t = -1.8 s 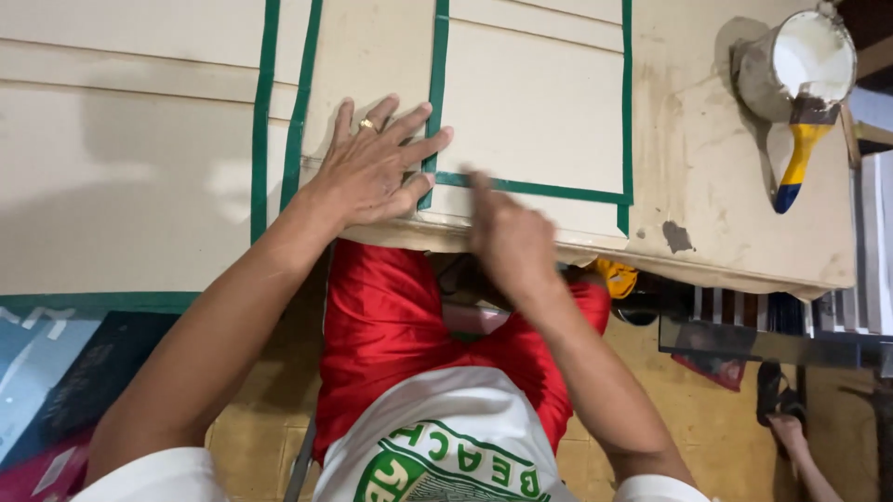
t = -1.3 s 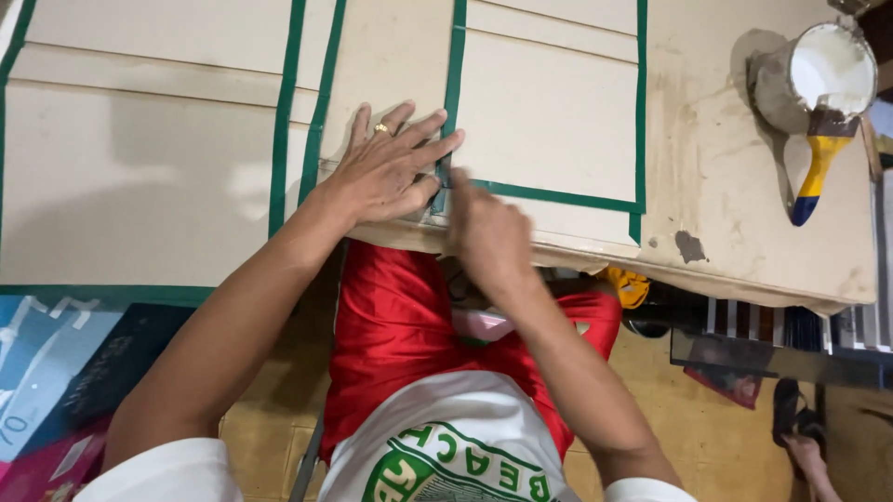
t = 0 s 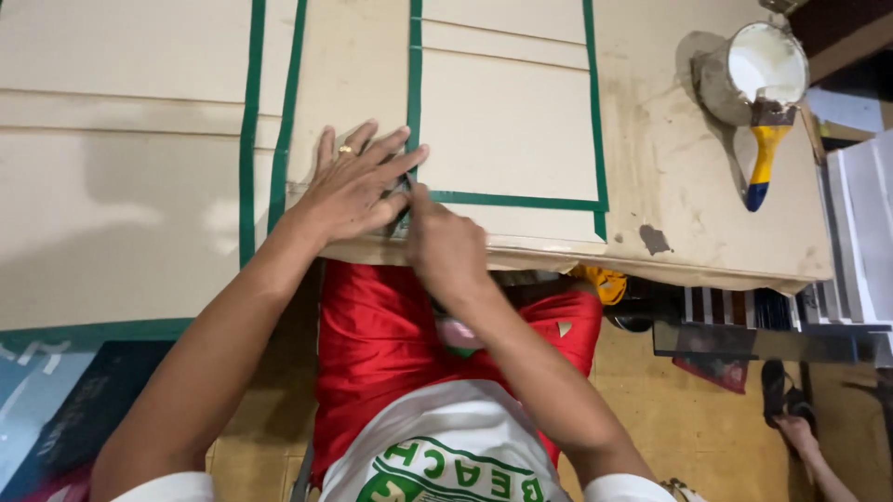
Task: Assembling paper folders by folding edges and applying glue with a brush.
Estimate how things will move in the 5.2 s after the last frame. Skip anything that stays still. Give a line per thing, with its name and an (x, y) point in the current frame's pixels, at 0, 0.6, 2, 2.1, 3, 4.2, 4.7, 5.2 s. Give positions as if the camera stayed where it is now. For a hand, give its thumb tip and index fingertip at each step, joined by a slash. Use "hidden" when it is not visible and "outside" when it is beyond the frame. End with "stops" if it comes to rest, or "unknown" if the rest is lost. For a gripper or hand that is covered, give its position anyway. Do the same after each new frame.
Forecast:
cardboard folder with green edges: (505, 77) (501, 63) (102, 163) (105, 149) (205, 118) stops
cardboard folder with green edges: (537, 226) (537, 226) (537, 226) (537, 226) (555, 118) (504, 123) (499, 127) (528, 107)
flat red folding tool: hidden (656, 182) (664, 202) stops
left hand: (406, 201)/(429, 153) (371, 179)/(393, 119) (69, 310)/(31, 314) (63, 266)/outside (388, 225)/(418, 213) (374, 195)/(372, 219) (404, 214)/(382, 228) (427, 153)/(391, 113)
right hand: (420, 224)/(412, 186) (663, 187)/(688, 177) (267, 305)/(297, 261) (262, 297)/(286, 262) (621, 256)/(617, 236) (616, 245)/(605, 232) (606, 254)/(603, 230) (611, 176)/(624, 161)

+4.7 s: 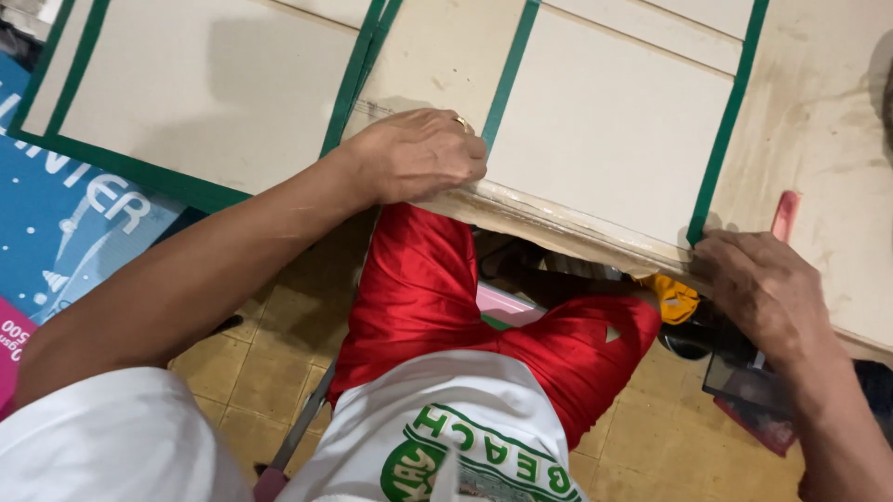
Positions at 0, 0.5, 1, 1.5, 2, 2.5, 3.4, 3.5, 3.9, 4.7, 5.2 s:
cardboard folder with green edges: (621, 91) (637, 70) (666, 74) (618, 194) (658, 53) (676, 51) (661, 72) (654, 72) (651, 71) (656, 46) (648, 54)
flat red folding tool: (786, 219) (786, 219) (786, 219) (786, 219) (786, 219) (790, 213) (701, 223) (729, 203) (744, 207) hidden hidden
left hand: (478, 170)/(451, 179) (523, 107)/(495, 53) (537, 103)/(555, 64) (482, 165)/(516, 144) (515, 120)/(511, 106) (619, 259)/(652, 205) (664, 214)/(669, 179) (653, 207)/(668, 180) (644, 208)/(664, 175) (583, 198)/(604, 160) (541, 207)/(568, 155)
right hand: (690, 273)/(697, 245) (731, 186)/(753, 171) (728, 176)/(745, 174) (756, 192)/(770, 190) (727, 193)/(733, 181) (774, 222)/(810, 200) (692, 248)/(690, 226) (711, 223)/(713, 211) (729, 219)/(724, 225) (615, 234)/(616, 205) (662, 201)/(661, 175)

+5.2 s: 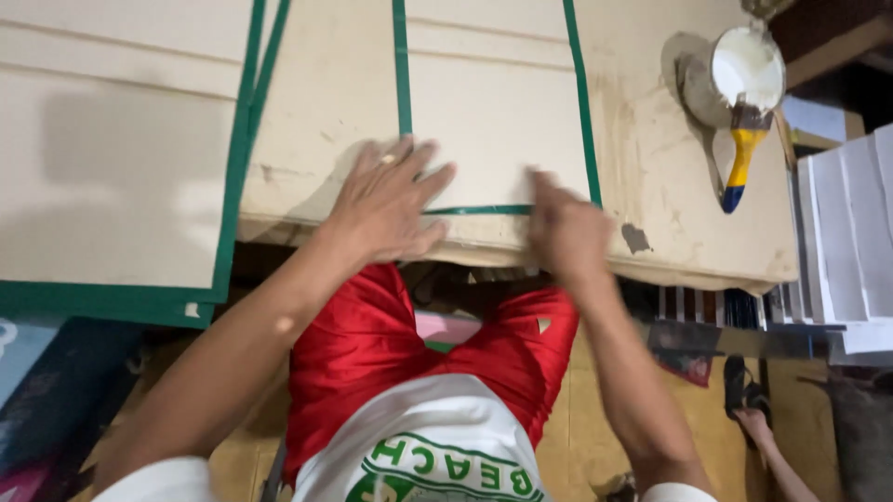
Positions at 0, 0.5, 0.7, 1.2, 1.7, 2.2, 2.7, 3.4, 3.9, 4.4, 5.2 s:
cardboard folder with green edges: (494, 81) (488, 84) (490, 80) (491, 83) (491, 74) (497, 76) (490, 59) (276, 151) (49, 140) (70, 213) hidden
stack of green-edged cardboard folders: (123, 125) (123, 125) (123, 125) (123, 125) (123, 125) (123, 125) (123, 125) (123, 125) (123, 125) (63, 199) (273, 143)
flat red folding tool: hidden hidden hidden hidden hidden hidden (636, 181) (640, 213) stops
left hand: (443, 225)/(454, 175) (421, 209)/(445, 174) (412, 218)/(431, 169) (408, 216)/(423, 155) (403, 216)/(415, 156) (408, 214)/(417, 158) (399, 172)/(406, 135) (118, 246)/(87, 189) outside/(7, 257) (6, 366)/outside (167, 269)/(45, 268)
right hand: (541, 197)/(534, 176) (500, 231)/(494, 200) (481, 230)/(471, 194) (479, 239)/(470, 192) (574, 213)/(571, 191) (485, 226)/(479, 197) (639, 178)/(656, 185) (421, 274)/(439, 235) (227, 249)/(240, 274) (336, 269)/(331, 269) (326, 98)/outside

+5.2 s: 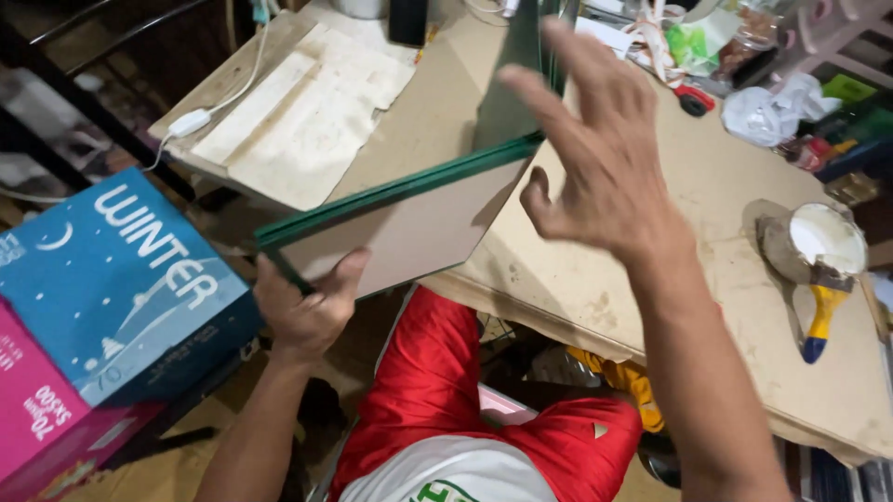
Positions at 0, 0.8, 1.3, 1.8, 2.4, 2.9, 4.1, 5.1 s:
stack of green-edged cardboard folders: (433, 209) (545, 231) (567, 279) (576, 285) (576, 291) stops
right hand: (521, 176)/(508, 72) (662, 321)/(672, 295) (651, 391)/(660, 369) (653, 407)/(659, 386) (668, 410)/(663, 389) (652, 392)/(664, 379) (654, 395)/(676, 385) (643, 382)/(671, 372)

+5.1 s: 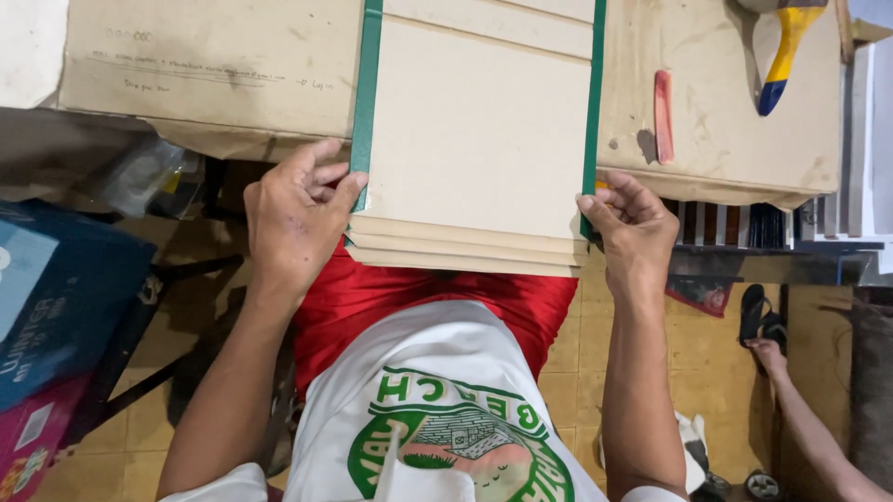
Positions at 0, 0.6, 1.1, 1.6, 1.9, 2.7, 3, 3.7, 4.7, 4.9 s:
stack of green-edged cardboard folders: (477, 112) (474, 116) (479, 111) (481, 116) (474, 108) (478, 115) (479, 114) (482, 88) (496, 6) (499, 10)
left hand: (356, 178)/(335, 146) (363, 179)/(342, 149) (362, 179)/(343, 151) (362, 184)/(338, 147) (364, 162)/(342, 127) (368, 174)/(344, 138) (367, 175)/(345, 140) (367, 179)/(351, 152) (389, 59)/(372, 23) (393, 63)/(383, 23)
right hand: (577, 198)/(608, 176) (581, 201)/(605, 181) (582, 198)/(609, 180) (588, 201)/(622, 171) (583, 171)/(613, 147) (580, 186)/(608, 168) (582, 187)/(608, 172) (576, 201)/(595, 182) (594, 94)/(613, 81) (593, 99)/(611, 78)

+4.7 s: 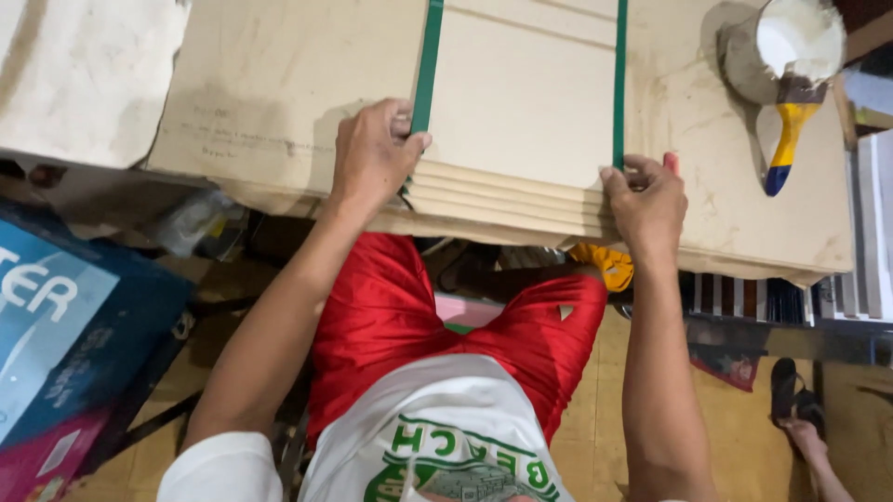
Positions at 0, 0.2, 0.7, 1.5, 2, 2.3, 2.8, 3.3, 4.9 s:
glue brush with yellow and blue handle: (791, 128) (791, 128) (798, 118) (848, 50) (874, 69) (854, 158) (593, 197) (445, 170) (525, 246)
left hand: (423, 138)/(411, 108) (427, 141)/(420, 109) (439, 152)/(450, 159) (503, 148)/(463, 124) (506, 146)/(486, 88) (505, 152)/(486, 94) (502, 168)/(487, 98) (493, 161)/(489, 90) (494, 171)/(491, 83)
right hand: (606, 172)/(624, 161) (605, 178)/(621, 160) (815, 117)/(804, 116) (892, 13)/outside (842, 67)/(863, 81) (827, 138)/(846, 169) (560, 195)/(564, 195) (437, 187)/(450, 172) (510, 237)/(506, 237)

